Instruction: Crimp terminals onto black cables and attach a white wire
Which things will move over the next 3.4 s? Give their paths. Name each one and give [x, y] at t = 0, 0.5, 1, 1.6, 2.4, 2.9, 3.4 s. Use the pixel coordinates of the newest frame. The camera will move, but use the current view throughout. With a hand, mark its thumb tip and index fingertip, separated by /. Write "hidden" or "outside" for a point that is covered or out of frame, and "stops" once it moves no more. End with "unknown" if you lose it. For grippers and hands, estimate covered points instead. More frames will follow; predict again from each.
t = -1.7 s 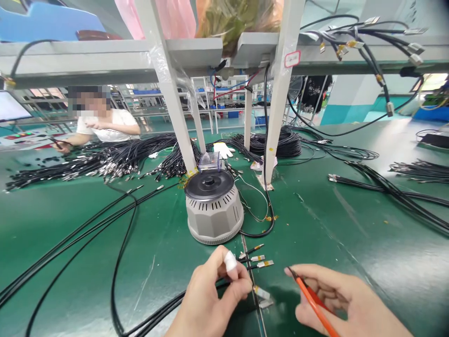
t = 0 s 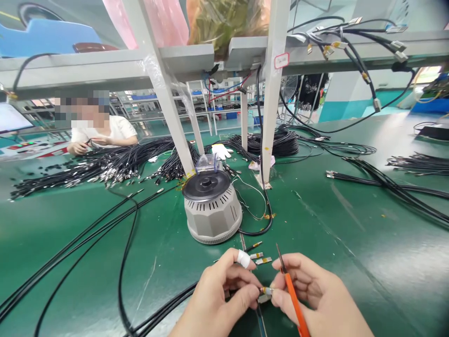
orange-handled scissors: [293, 295] [312, 317] outside [309, 327] [314, 314] [308, 282] [307, 300]
black cable with metal connector: [262, 291] [272, 317] [272, 321] [271, 324] [268, 306] [268, 296] [269, 305]
left hand: [259, 287]/[251, 278] [255, 308]/[257, 298] [261, 306]/[255, 299] [254, 312]/[258, 309] [260, 300]/[252, 300] [260, 294]/[258, 297] [265, 299]/[255, 292]
right hand: [272, 291]/[271, 273] [320, 321]/[309, 321] [313, 323]/[314, 327] [307, 324]/[307, 320] [313, 324]/[303, 319] [278, 289]/[279, 274] [306, 298]/[284, 294]

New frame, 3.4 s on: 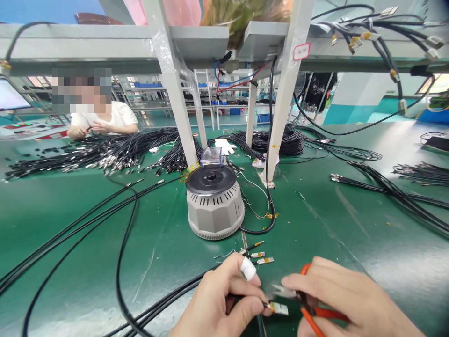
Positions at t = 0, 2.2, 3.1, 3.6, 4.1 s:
orange-handled scissors: [310, 303] hidden outside [315, 288] [319, 247]
black cable with metal connector: [271, 306] [276, 321] [273, 334] [266, 289] [265, 283]
left hand: [267, 300]/[257, 292] [257, 299]/[257, 311] [259, 300]/[256, 315] [253, 278]/[248, 288] [258, 275]/[244, 284]

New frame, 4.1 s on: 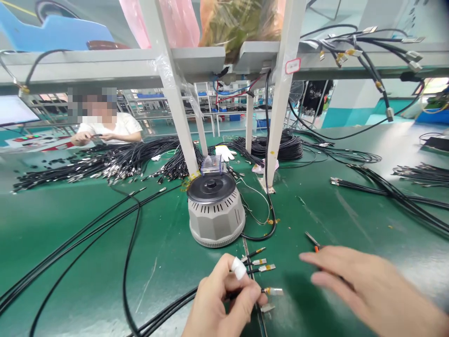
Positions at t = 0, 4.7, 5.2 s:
black cable with metal connector: [267, 291] [264, 306] [263, 305]
left hand: [259, 283]/[246, 292] [254, 297]/[258, 286] [246, 293]/[253, 295]

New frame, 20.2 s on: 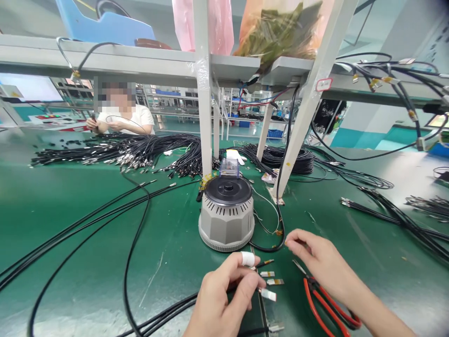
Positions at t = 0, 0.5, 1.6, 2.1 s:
black cable with metal connector: [260, 291] [262, 282] hidden [271, 287]
right hand: [287, 239]/[289, 250] [282, 226]/[285, 233] [288, 272]/[297, 296] [285, 294]/[278, 287]

